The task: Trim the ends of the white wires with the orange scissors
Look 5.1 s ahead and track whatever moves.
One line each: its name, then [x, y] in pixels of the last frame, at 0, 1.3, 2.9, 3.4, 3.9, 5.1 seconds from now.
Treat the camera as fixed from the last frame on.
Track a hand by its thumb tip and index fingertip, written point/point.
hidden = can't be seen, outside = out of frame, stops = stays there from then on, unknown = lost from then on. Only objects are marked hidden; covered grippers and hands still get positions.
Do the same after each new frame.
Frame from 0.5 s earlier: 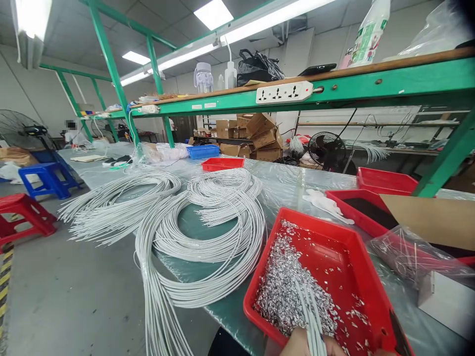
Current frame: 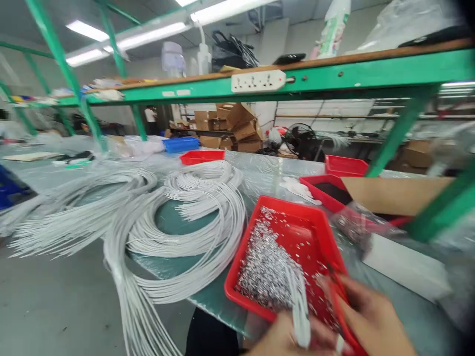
orange scissors: [338, 309] outside outside [409, 355] [408, 305] hidden
bunch of white wires: [300, 314] [273, 336] hidden hidden [278, 296] [285, 312]
left hand: outside/[340, 341] outside unknown
right hand: [319, 284]/[324, 293] outside outside [365, 346]/[369, 345] [362, 288]/[372, 305] unknown

